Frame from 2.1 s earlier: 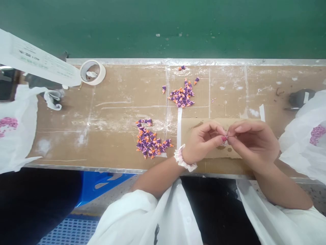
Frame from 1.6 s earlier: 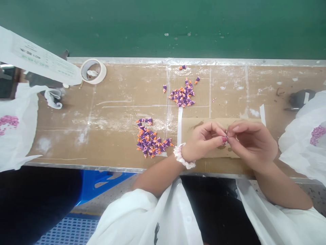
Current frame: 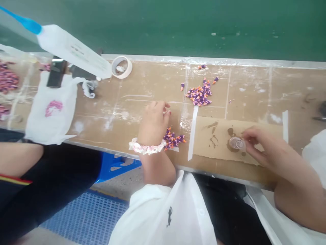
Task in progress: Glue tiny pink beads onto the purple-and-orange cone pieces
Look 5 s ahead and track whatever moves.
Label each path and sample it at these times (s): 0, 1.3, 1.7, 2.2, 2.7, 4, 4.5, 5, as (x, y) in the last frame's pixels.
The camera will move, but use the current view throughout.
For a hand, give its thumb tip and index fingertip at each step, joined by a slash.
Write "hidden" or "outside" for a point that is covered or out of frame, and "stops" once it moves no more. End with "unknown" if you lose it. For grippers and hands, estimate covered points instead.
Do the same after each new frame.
purple-and-orange cone piece: hidden (249, 136) (243, 134) (218, 114) hidden (243, 138) stops
tiny pink bead: (241, 137) (257, 135) (255, 135) (254, 134) (258, 134) (244, 139) (243, 140) (241, 140)
left hand: (167, 112)/(170, 110) (237, 134)/(242, 132) (234, 134)/(241, 132) (219, 116)/(219, 115) (221, 109)/(223, 105) (242, 132)/(239, 132) (246, 135)/(240, 130) (247, 136)/(242, 132)
right hand: (245, 145)/(243, 144) (260, 137)/(270, 136) (258, 139)/(267, 141) (255, 138)/(265, 139) (258, 136)/(269, 140) (243, 145)/(252, 144) (243, 145)/(248, 143) (243, 142)/(243, 144)

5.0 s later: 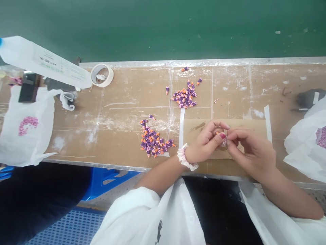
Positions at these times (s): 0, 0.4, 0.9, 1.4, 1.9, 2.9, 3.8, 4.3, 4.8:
left hand: (230, 135)/(227, 131) (185, 96)/(183, 92) (198, 128)/(199, 111) (196, 132)/(197, 118) (198, 130)/(197, 116) (200, 129)/(197, 119) (195, 134)/(193, 121) (197, 132)/(195, 119) (210, 133)/(209, 123)
right hand: (229, 141)/(228, 143) (230, 136)/(230, 135) (231, 134)/(231, 135) (230, 135)/(231, 135) (231, 135)/(231, 135) (231, 133)/(231, 134) (222, 100)/(220, 103) (227, 99)/(226, 101) (237, 122)/(238, 123)

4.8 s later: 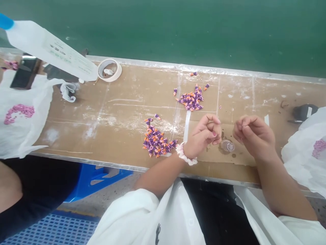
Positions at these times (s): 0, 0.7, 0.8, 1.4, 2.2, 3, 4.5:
tiny pink bead: (242, 127) (241, 144) (239, 145) (237, 144) (236, 146) (232, 142) (235, 140)
left hand: (218, 136)/(217, 126) (241, 147)/(238, 147) (241, 147)/(235, 148) (239, 146)/(233, 148) (237, 149)/(232, 149) (221, 135)/(226, 130) (149, 115)/(157, 112)
right hand: (242, 127)/(243, 129) (243, 145)/(244, 148) (241, 146)/(241, 149) (239, 147)/(249, 150) (238, 146)/(252, 154) (234, 146)/(236, 148) (238, 145)/(237, 146)

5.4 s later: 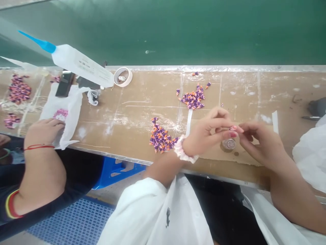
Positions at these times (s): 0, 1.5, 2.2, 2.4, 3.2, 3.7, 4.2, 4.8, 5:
purple-and-orange cone piece: (234, 128) (236, 139) (234, 135) (200, 103) hidden hidden hidden hidden hidden
tiny pink bead: (238, 133) (238, 142) (237, 137) hidden hidden hidden hidden hidden hidden
tiny pink bead: hidden hidden hidden hidden hidden (227, 109) (232, 131) (235, 132) (236, 133)
left hand: (235, 132)/(233, 132) (240, 136)/(234, 136) (235, 129)/(230, 132) (202, 105)/(199, 102) (209, 112)/(208, 111) (220, 117)/(219, 118) (234, 132)/(231, 134) (236, 130)/(234, 135) (235, 132)/(235, 137)
right hand: (241, 137)/(241, 136) (240, 147)/(245, 150) (240, 139)/(243, 140) (242, 125)/(240, 123) (225, 105)/(223, 108) (227, 109)/(226, 111) (235, 132)/(232, 133) (238, 136)/(242, 139) (236, 136)/(243, 140)

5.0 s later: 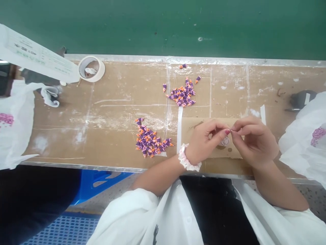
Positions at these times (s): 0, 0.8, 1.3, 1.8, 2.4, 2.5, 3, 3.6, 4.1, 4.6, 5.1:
purple-and-orange cone piece: (139, 120) (139, 120) hidden hidden (146, 115) (148, 114) (152, 110) (225, 119) (226, 138) (229, 141) (231, 143)
tiny pink bead: (231, 131) (232, 133) (238, 137) (241, 137) (241, 136) (241, 136) (227, 138) (232, 138) (237, 138) (234, 143) (233, 144)
left hand: (231, 131)/(229, 134) (232, 134)/(232, 138) (145, 120)/(144, 124) (144, 117)/(137, 129) (143, 113)/(143, 118) (147, 117)/(145, 119) (151, 114)/(151, 119) (226, 118)/(217, 121) (229, 136)/(221, 132) (233, 141)/(225, 134) (234, 143)/(225, 140)
right hand: (231, 134)/(239, 138) (234, 137)/(239, 141) (239, 139)/(242, 145) (243, 137)/(249, 145) (242, 135)/(247, 144) (241, 135)/(247, 143) (231, 141)/(230, 140) (231, 143)/(226, 144) (239, 141)/(250, 139) (236, 146)/(242, 146) (236, 147)/(239, 149)

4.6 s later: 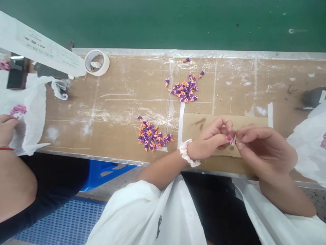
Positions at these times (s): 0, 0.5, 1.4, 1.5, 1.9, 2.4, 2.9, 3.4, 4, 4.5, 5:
purple-and-orange cone piece: (231, 140) (233, 141) (194, 97) (194, 97) (206, 102) stops
tiny pink bead: hidden hidden hidden hidden hidden (223, 103) (228, 123) (234, 127) (235, 129) (235, 131) (239, 131)
left hand: (235, 139)/(227, 132) (235, 141)/(227, 137) (195, 101)/(191, 93) (193, 100)/(188, 88) (195, 99)/(193, 90) (218, 112)/(219, 111) (232, 125)/(225, 126) (235, 127)/(230, 131) (234, 129)/(230, 131) (168, 136)/(166, 139) (172, 126)/(172, 127)
right hand: (238, 144)/(244, 145) (238, 145)/(241, 148) (234, 114)/(230, 112) (231, 109)/(227, 106) (225, 99)/(222, 103) (225, 102)/(224, 105) (231, 124)/(229, 128) (234, 131)/(242, 134) (238, 133)/(246, 136) (237, 135)/(241, 140) (242, 133)/(249, 140)

